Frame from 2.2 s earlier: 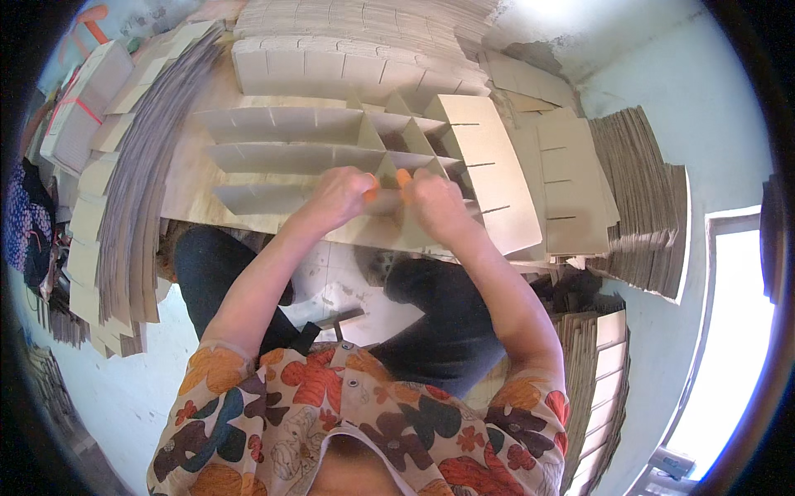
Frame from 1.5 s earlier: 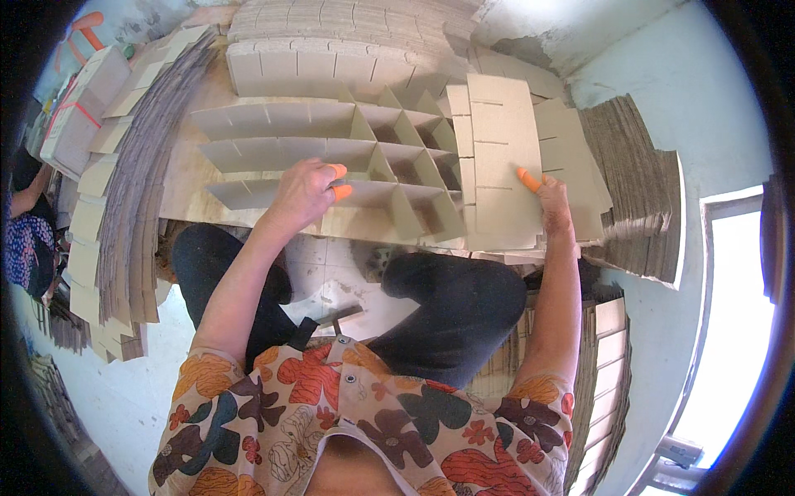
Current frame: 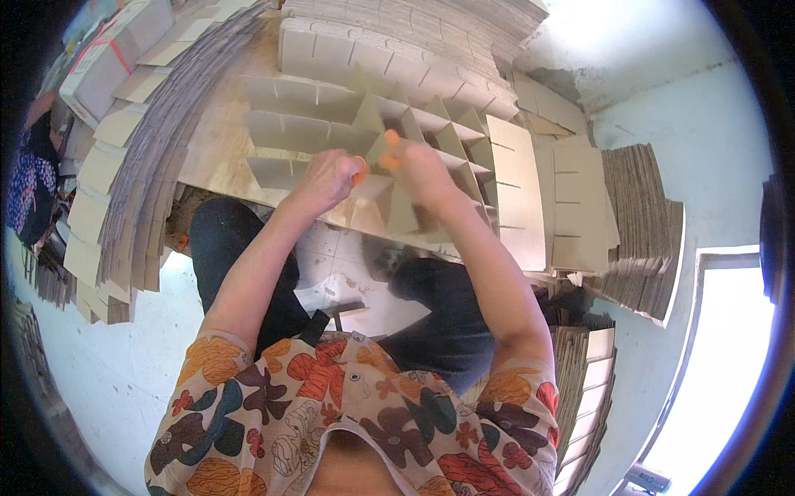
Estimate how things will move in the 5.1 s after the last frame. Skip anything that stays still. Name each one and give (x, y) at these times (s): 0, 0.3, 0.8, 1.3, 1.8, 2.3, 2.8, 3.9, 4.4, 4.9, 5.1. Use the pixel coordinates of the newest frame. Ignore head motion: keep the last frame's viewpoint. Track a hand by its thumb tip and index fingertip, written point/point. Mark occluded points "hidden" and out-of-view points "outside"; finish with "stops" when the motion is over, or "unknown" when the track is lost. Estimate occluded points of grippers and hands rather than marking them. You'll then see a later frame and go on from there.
cardboard divider grid: (373, 151) (373, 153) (377, 158) (365, 155) (343, 145) (331, 140) (320, 131) (364, 151) (365, 152) (357, 149) (352, 148)
short slotted cardboard piece: (376, 139) (369, 150) (375, 154) (378, 152) hidden hidden hidden (383, 155) (379, 152) (385, 152) hidden
short slotted cardboard piece: (515, 188) (515, 188) (533, 194) (518, 164) (400, 141) (359, 119) (343, 115) (334, 144) stops
short slotted cardboard piece: hidden hidden hidden (464, 171) (464, 171) (464, 171) (464, 171) (464, 171) (531, 170) (495, 138) (291, 127)
left hand: (354, 176)/(355, 172) (360, 183)/(364, 167) (348, 184)/(349, 163) (333, 180)/(334, 151) (314, 175)/(314, 172) (316, 172)/(315, 166) (320, 168)/(320, 163) (320, 168)/(320, 162) (316, 164)/(317, 156) (287, 167)/(285, 137) (274, 164)/(271, 141)
right hand: (392, 163)/(393, 146) (463, 152)/(479, 139) (549, 206)/(549, 218) (549, 170)/(545, 170) (432, 136)/(451, 102) (383, 113)/(396, 81) (368, 113)/(375, 84) (491, 165)/(511, 149) (540, 184)/(536, 193) (532, 155)/(535, 147) (477, 125)/(495, 99)

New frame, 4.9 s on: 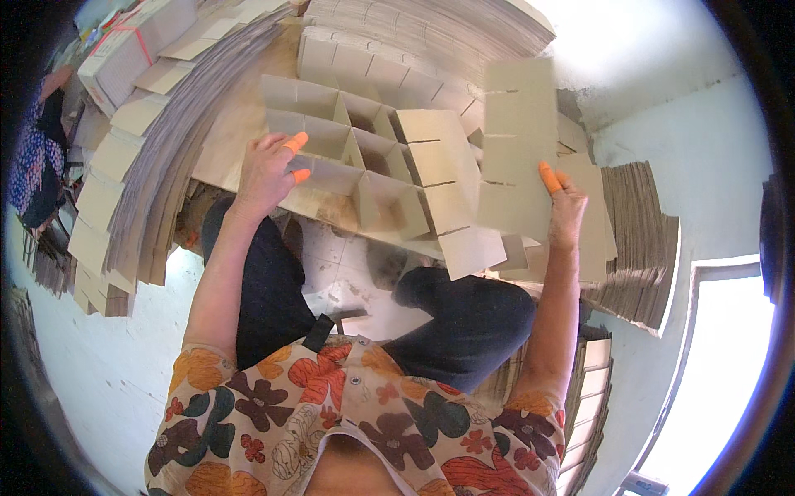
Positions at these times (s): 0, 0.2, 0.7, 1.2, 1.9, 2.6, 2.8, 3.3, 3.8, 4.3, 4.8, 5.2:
cardboard divider grid: (373, 157) (368, 156) (383, 201) (376, 199) (375, 152) (376, 142) (374, 130) (418, 163) (128, 99) (143, 98) hidden hidden
short slotted cardboard piece: (518, 149) (398, 118) (283, 110) (256, 113) (272, 130) hidden hidden hidden hidden hidden hidden hidden
short slotted cardboard piece: (447, 188) (447, 188) (447, 188) (447, 188) (447, 188) (453, 176) (455, 171) (564, 164) (554, 162) (541, 153) (543, 129) (549, 126)
left hand: (304, 170)/(304, 141) (291, 167)/(290, 143) (295, 161)/(294, 153) (296, 161)/(296, 152) (297, 162)/(297, 151) (326, 134)/(358, 89) (347, 120)/(381, 80) (350, 116)/(356, 112) (136, 138)/(133, 110) (261, 122)/(253, 108) (466, 117)/(472, 99) (467, 107)/(474, 102)
right hand: (536, 170)/(538, 163) (488, 139)/(505, 116) (348, 111)/(356, 78) (334, 111)/(343, 89) (314, 146)/(317, 132) (477, 196)/(504, 176) (480, 198)/(496, 181) (572, 188)/(573, 190) (572, 186)/(569, 176) (554, 176)/(573, 166) (540, 161)/(566, 146) (543, 161)/(573, 146)

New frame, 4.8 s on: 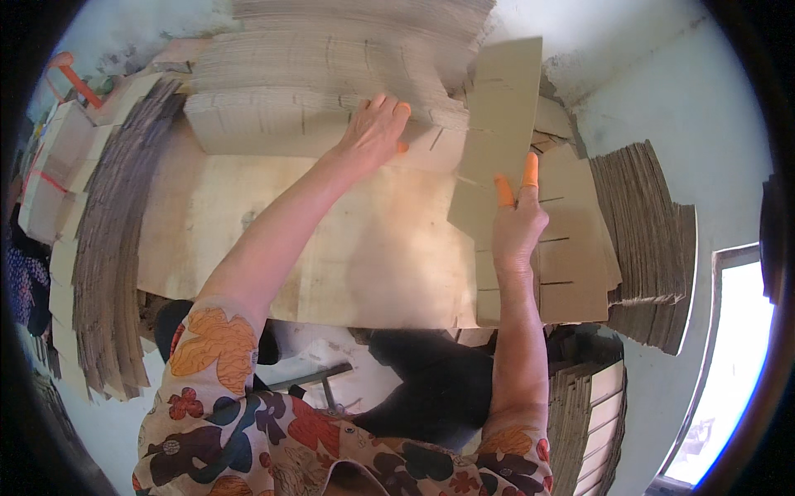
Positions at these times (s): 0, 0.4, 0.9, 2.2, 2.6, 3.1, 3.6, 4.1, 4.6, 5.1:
short slotted cardboard piece: (499, 139) (507, 135) (501, 148) (481, 144) (476, 144) (467, 149) (465, 153) (464, 160) (474, 172) (469, 227)
long slotted cardboard strip: hidden (328, 131) (337, 142) (397, 226) (392, 231) (382, 239) (386, 252) (389, 259) (382, 285) (389, 301)
long slotted cardboard strip: hidden hidden hidden (333, 130) (337, 142) (366, 160) (391, 195) (394, 199) (399, 219) (405, 254)
long slotted cardboard strip: hidden hidden hidden hidden hidden hidden (316, 130) (323, 129) (331, 135) (348, 178)
left hand: (398, 143)/(400, 117) (401, 127)/(408, 118) (408, 163)/(407, 162) (403, 122)/(406, 114) (408, 131)/(408, 129) (442, 161)/(435, 154) (400, 123)/(404, 109) (403, 116)/(406, 114) (412, 121)/(416, 121) (411, 171)/(410, 166)
right hand: (504, 183)/(536, 155) (507, 185)/(546, 157) (503, 188)/(538, 158) (469, 216)/(507, 167) (466, 217)/(501, 167) (468, 229)/(489, 177) (462, 242)/(487, 190) (466, 243)/(491, 191) (479, 264)/(498, 211) (487, 284)/(485, 236)

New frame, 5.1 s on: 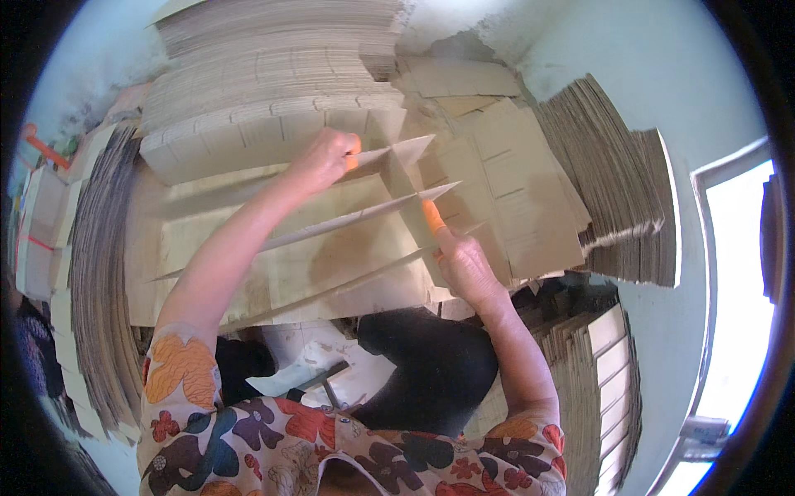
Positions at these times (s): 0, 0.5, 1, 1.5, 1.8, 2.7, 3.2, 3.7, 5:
short slotted cardboard piece: (410, 198) (409, 228) (409, 228) (409, 228) (409, 228) (409, 230) (399, 230) hidden hidden
long slotted cardboard strip: (342, 285) (335, 299) (331, 298) (329, 300) (326, 298) (328, 287) (308, 293) (282, 291) (274, 295)
long slotted cardboard strip: (317, 229) (306, 264) (306, 264) (306, 264) (306, 264) (293, 250) (278, 253) (255, 247) (255, 247)
long slotted cardboard strip: (292, 180) (275, 203) (275, 203) (275, 203) (275, 203) (272, 203) (260, 210) (238, 212) (238, 212)
bunch of slotted cardboard pieces: (528, 174) (528, 174) (528, 174) (520, 188) (517, 185) (524, 180) (511, 174) (438, 212) hidden
left hand: (346, 159)/(344, 155) (326, 231)/(323, 193) (294, 335)/(292, 296) (296, 321)/(295, 297) (295, 320)/(295, 299) (292, 304)/(292, 287) (303, 305)/(303, 280) (307, 290)/(305, 274) (321, 293)/(320, 279)
right hand: (446, 253)/(430, 204) (480, 243)/(489, 217) (538, 204)/(573, 177) (534, 199)/(564, 173) (529, 203)/(558, 186) (539, 194)/(562, 181) (561, 175)/(550, 171) (464, 194)/(465, 201) (426, 210)/(433, 201)

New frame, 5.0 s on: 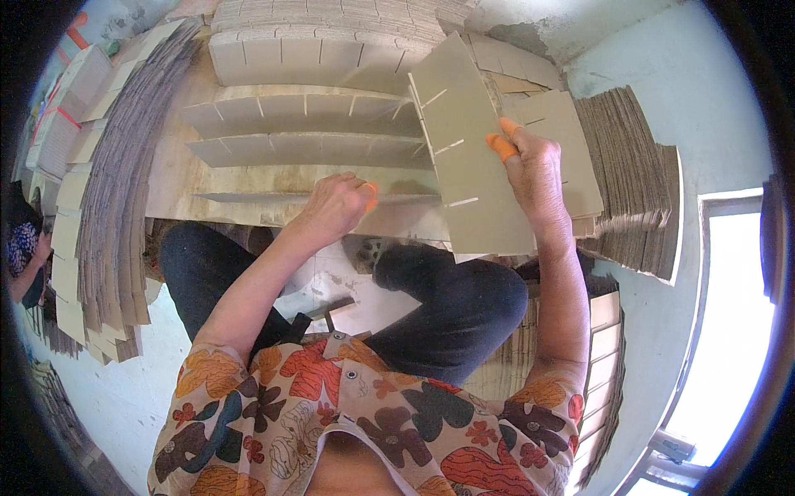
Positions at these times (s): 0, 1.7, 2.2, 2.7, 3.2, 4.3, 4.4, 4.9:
long slotted cardboard strip: (317, 201) (319, 201) (320, 199) (319, 199) (322, 200) (319, 191) (319, 192) (324, 185)
long slotted cardboard strip: (313, 114) (313, 114) (313, 114) (313, 114) (303, 108) (317, 96) stops
short slotted cardboard piece: (472, 149) (440, 135) (441, 136) (437, 137) (428, 142) (422, 138) stops
left hand: (369, 203)/(373, 190) (389, 194)/(389, 192) (387, 195)/(388, 193) (388, 191)/(385, 188) (357, 98)/(363, 98) (379, 185)/(382, 185) (382, 186)/(383, 185) (371, 135)/(367, 131)
right hand: (494, 139)/(501, 134) (464, 136)/(471, 126) (466, 140)/(472, 135) (467, 146)/(474, 138) (445, 141)/(448, 139) (448, 193)/(447, 157) (447, 195)/(446, 163) (445, 201)/(443, 169)

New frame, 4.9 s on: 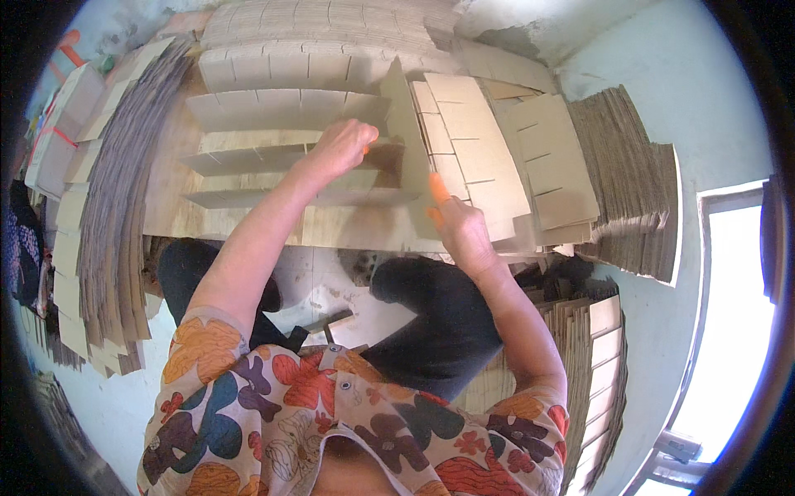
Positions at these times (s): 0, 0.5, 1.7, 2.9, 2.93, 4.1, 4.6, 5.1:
long slotted cardboard strip: (317, 198) (317, 198) (317, 198) (305, 205) (305, 204) (300, 206) (309, 207) (315, 220)
long slotted cardboard strip: (304, 109) (293, 111) (292, 123) (292, 123) (292, 123) (292, 123) (295, 130) (297, 131)
short slotted cardboard piece: (407, 149) (411, 145) (397, 155) (397, 155) (397, 155) (397, 155) (397, 145) (406, 165)
short slotted cardboard piece: (478, 149) (478, 149) (490, 136) (394, 132) (389, 131) (359, 137) (359, 161) (361, 171)
short slotted cardboard piece: hidden hidden (438, 150) (438, 150) (438, 150) (438, 150) (438, 150) (463, 158)
left hand: (363, 147)/(358, 144) (356, 103)/(356, 91) (360, 152)/(361, 118) (340, 195)/(339, 193) (342, 195)/(342, 192) (341, 197)/(343, 192) (344, 205)/(342, 196) (332, 216)/(329, 196)
right hand: (439, 213)/(435, 181) (444, 216)/(442, 178) (523, 167)/(529, 169) (431, 178)/(432, 131) (430, 181)/(430, 134) (397, 204)/(392, 181) (393, 211)/(393, 178) (495, 173)/(502, 176)

